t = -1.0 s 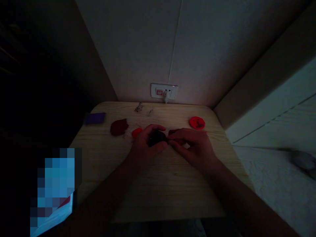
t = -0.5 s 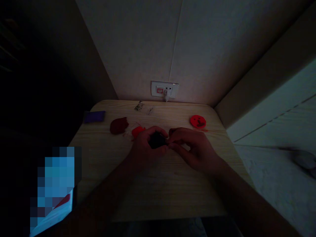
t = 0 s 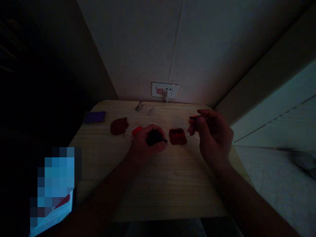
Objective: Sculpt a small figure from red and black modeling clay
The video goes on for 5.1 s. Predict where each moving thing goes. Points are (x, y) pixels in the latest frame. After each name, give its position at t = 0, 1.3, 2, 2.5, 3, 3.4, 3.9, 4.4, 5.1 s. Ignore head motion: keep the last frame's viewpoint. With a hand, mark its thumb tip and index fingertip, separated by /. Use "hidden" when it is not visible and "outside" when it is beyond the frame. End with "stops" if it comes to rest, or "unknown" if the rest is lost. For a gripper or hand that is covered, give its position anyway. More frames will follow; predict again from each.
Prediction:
large lump of black clay: (155, 137) (144, 103) stops
small piece of black clay: (195, 117) hidden hidden hidden hidden hidden (176, 128) stops
left hand: (167, 144)/(163, 137) (148, 109)/(146, 97) (147, 107)/(145, 102) (168, 118)/(168, 117) (171, 132)/(170, 130) (177, 131)/(180, 136) (176, 130)/(176, 128) (175, 129)/(175, 129) (175, 131)/(174, 131)
right hand: (197, 118)/(196, 114) (175, 132)/(172, 133) (172, 133)/(171, 136) (177, 132)/(175, 130) (179, 131)/(177, 125) (176, 136)/(176, 132) (178, 132)/(176, 128) (177, 135)/(175, 128) (177, 135)/(175, 132)

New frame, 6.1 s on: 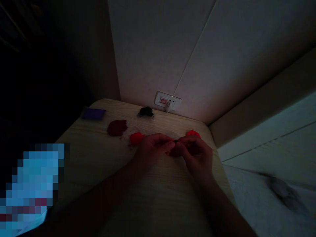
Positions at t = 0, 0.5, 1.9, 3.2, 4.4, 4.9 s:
left hand: (176, 143)/(173, 144) (176, 142)/(174, 144) (179, 148)/(173, 145) (175, 144)/(173, 143) (176, 145)/(177, 142) (176, 143)/(179, 142)
right hand: (177, 144)/(180, 143) (176, 146)/(176, 144) (176, 148)/(175, 143) (174, 148)/(173, 142) (176, 146)/(175, 145) (176, 146)/(175, 139)

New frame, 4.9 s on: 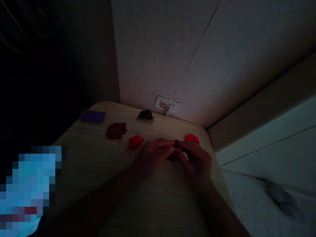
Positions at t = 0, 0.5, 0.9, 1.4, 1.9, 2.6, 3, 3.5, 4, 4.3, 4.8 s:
left hand: (175, 147)/(178, 146) (174, 146)/(175, 148) (173, 146)/(174, 147) (173, 146)/(174, 147) (171, 141)/(170, 148) (171, 144)/(169, 148) (175, 147)/(171, 149) (174, 146)/(172, 145) (173, 148)/(172, 145) (173, 148)/(172, 145) (173, 150)/(175, 145)
right hand: (175, 150)/(174, 143) (175, 151)/(171, 147) (173, 152)/(173, 148) (174, 152)/(173, 149) (174, 150)/(172, 147) (176, 149)/(175, 146) (174, 151)/(174, 147) (175, 150)/(173, 146) (175, 149)/(174, 146) (176, 148)/(175, 147) (177, 148)/(177, 146)

